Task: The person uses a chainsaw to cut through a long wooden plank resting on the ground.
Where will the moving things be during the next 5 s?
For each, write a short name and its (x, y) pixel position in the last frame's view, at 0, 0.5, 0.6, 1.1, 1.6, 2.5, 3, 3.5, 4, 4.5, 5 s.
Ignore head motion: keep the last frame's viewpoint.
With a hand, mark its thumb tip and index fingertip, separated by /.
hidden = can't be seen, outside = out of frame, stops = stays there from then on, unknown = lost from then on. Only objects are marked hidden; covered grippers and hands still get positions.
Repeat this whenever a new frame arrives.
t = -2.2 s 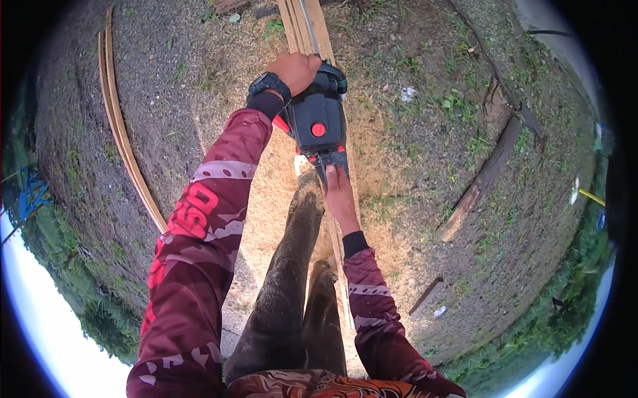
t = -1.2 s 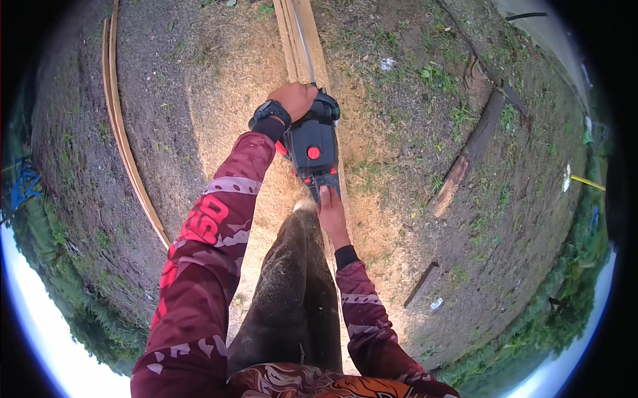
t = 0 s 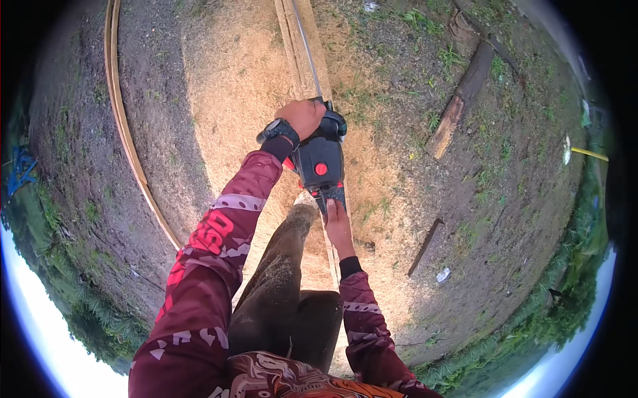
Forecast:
black and red chainsaw: (319, 155) (328, 192) (329, 202) (329, 196) (326, 193) (338, 244) (336, 227) (338, 246) (343, 275) (340, 274) (340, 256)
left hand: (319, 103)/(311, 111) (333, 151)/(322, 153) (334, 162)/(323, 164) (332, 157)/(324, 156) (324, 147)/(320, 143) (342, 218)/(336, 212) (340, 195)/(333, 191) (343, 216)/(333, 213) (349, 257)/(339, 252) (350, 250)/(339, 246) (341, 230)/(338, 225)
right hand: (330, 198)/(326, 201) (337, 228)/(333, 227) (337, 235)/(333, 233) (339, 232)/(332, 232) (336, 231)/(332, 230) (344, 270)/(340, 265) (343, 256)/(339, 254) (347, 273)/(342, 269) (350, 295)/(346, 290) (347, 297)/(346, 292) (348, 282)/(344, 279)

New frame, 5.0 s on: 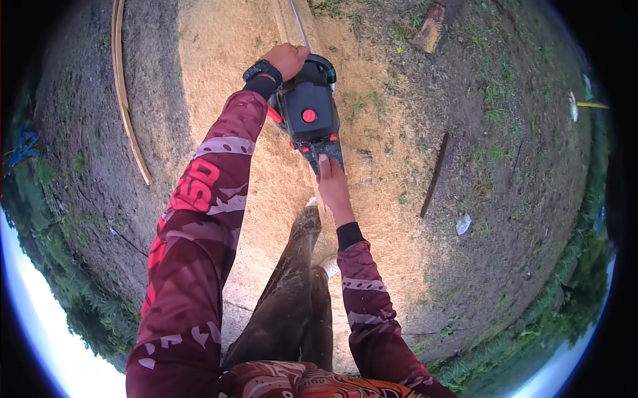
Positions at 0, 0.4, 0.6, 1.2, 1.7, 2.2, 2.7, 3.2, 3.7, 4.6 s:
black and red chainsaw: (307, 103) (313, 132) (314, 147) (325, 194) (329, 234) (313, 154) (319, 169) (325, 201) (331, 240) (340, 293)
left hand: (301, 54)/(298, 54) (306, 79)/(302, 79) (309, 93)/(301, 95) (325, 146)/(315, 149) (332, 191)/(321, 193) (313, 106)/(307, 107) (317, 116)/(309, 116) (322, 153)/(314, 151) (334, 204)/(326, 200) (345, 271)/(335, 267)
right hand: (324, 155)/(321, 162) (328, 180)/(325, 186) (329, 195)/(325, 200) (337, 236)/(334, 234) (340, 266)/(336, 264) (330, 201)/(327, 203) (333, 213)/(330, 215) (337, 242)/(333, 242) (341, 273)/(338, 268) (349, 315)/(346, 309)

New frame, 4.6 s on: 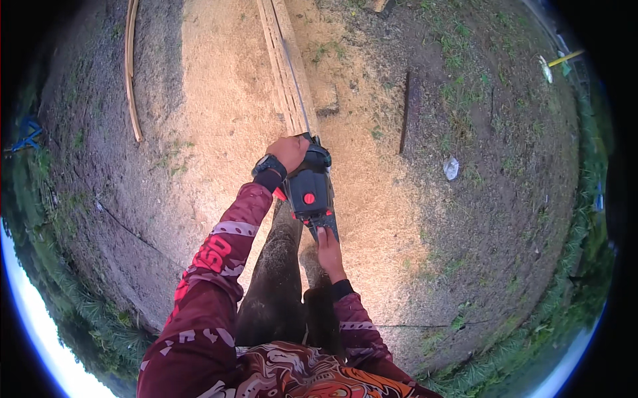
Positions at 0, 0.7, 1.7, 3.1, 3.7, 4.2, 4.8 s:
black and red chainsaw: (307, 186) (286, 100) (294, 136) (319, 226) (295, 133) (310, 187) (321, 234)
left hand: (306, 138)/(298, 146) (283, 59)/(278, 62) (290, 92)/(287, 93) (318, 180)/(310, 184) (288, 92)/(283, 91) (305, 142)/(298, 144) (319, 193)/(311, 193)
right hand: (323, 226)/(321, 227) (300, 139)/(300, 149) (311, 179)/(311, 184) (332, 262)/(331, 261) (311, 177)/(311, 184) (324, 228)/(323, 229) (335, 271)/(333, 270)

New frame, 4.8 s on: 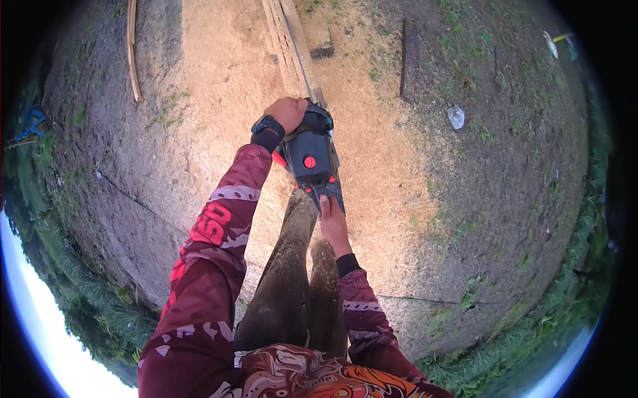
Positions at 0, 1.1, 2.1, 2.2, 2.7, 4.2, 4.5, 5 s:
black and red chainsaw: (308, 150) (294, 94) (315, 199) (315, 200) (324, 200) (324, 211) (316, 184) (336, 85)
left hand: (304, 101)/(297, 106) (289, 53)/(283, 56) (310, 142)/(302, 148) (310, 145)/(302, 151) (319, 140)/(310, 150) (320, 145)/(314, 155) (307, 121)/(303, 128) outside/(305, 39)
right hand: (326, 196)/(325, 200) (312, 140)/(313, 149) (333, 251)/(334, 250) (333, 256)/(333, 253) (342, 253)/(340, 255) (332, 287)/(343, 277) (335, 256)/(339, 263) (435, 225)/(424, 258)

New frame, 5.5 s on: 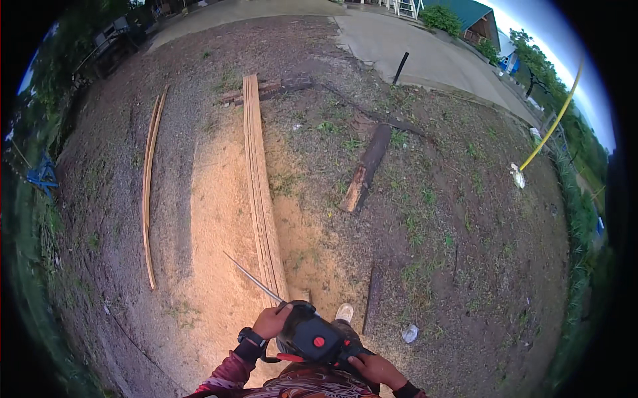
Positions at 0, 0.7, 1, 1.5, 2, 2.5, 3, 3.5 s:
black and red chainsaw: (310, 334) (301, 111) (303, 71) (295, 23) (293, 12) outside outside outside
left hand: (291, 304)/(289, 313) (279, 102)/(276, 108) (286, 66)/(285, 71) (280, 20)/(281, 21) (282, 12)/(281, 12) outside outside outside
right hand: (352, 353)/(359, 356) (341, 111)/(352, 123) (333, 71)/(342, 79) (315, 22)/(320, 27) (307, 10)/(312, 14) outside outside outside

